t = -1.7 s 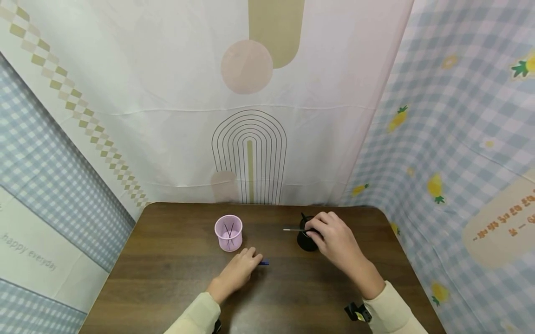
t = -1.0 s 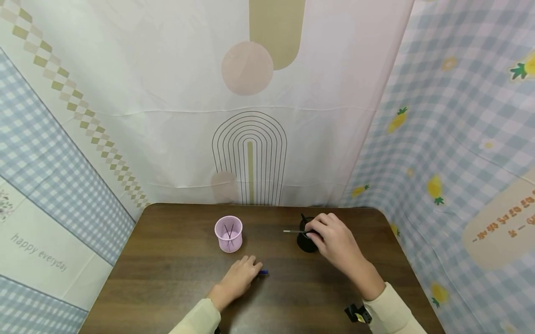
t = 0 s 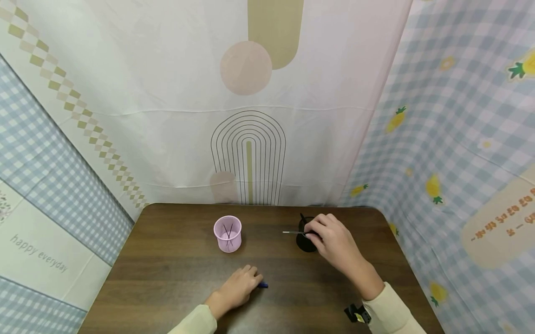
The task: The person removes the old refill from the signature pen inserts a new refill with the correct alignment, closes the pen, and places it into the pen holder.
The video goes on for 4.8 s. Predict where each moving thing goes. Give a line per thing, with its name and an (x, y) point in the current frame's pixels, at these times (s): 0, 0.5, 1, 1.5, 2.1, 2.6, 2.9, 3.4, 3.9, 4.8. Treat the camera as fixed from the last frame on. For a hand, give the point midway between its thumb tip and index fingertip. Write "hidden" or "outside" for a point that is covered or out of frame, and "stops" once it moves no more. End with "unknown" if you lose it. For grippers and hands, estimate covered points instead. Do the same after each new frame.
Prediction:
left hand: (257, 282) (259, 283) (260, 283) (263, 267) (267, 242) (273, 231) (279, 228) (288, 230) (292, 231) (287, 232)

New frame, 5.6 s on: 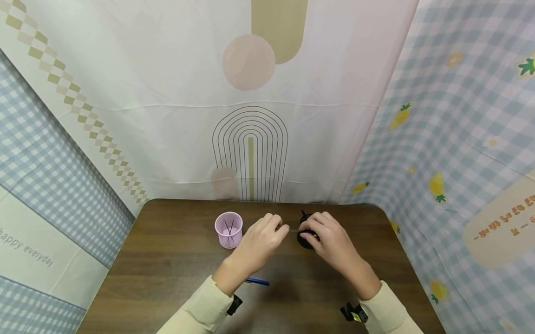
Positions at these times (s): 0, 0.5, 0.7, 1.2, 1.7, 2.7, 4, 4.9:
thin pen refill: (292, 230) (289, 231) (288, 231) (285, 231) (281, 231) (272, 233) (275, 245) (269, 253)
left hand: (284, 229) (281, 230) (279, 230) (274, 232) (270, 232) (259, 234) (264, 246) (261, 253)

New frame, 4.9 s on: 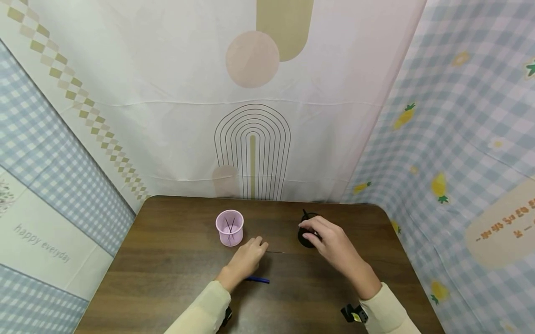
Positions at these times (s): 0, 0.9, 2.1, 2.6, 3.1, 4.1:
thin pen refill: (270, 251) (267, 259) (265, 261) stops
left hand: (262, 251) (258, 255) (257, 257) (257, 253) (251, 237) (236, 220)

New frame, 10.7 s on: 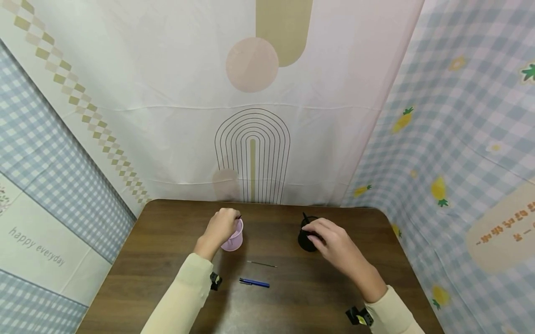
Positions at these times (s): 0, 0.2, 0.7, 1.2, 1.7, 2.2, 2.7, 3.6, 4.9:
thin pen refill: (237, 218) (239, 216) (243, 214) (253, 213) (264, 216) (275, 220) (284, 223) (290, 226) (294, 228)
left hand: (240, 221) (243, 218) (248, 214) (257, 214) (268, 217) (277, 219) (282, 220) (285, 224) (288, 225)

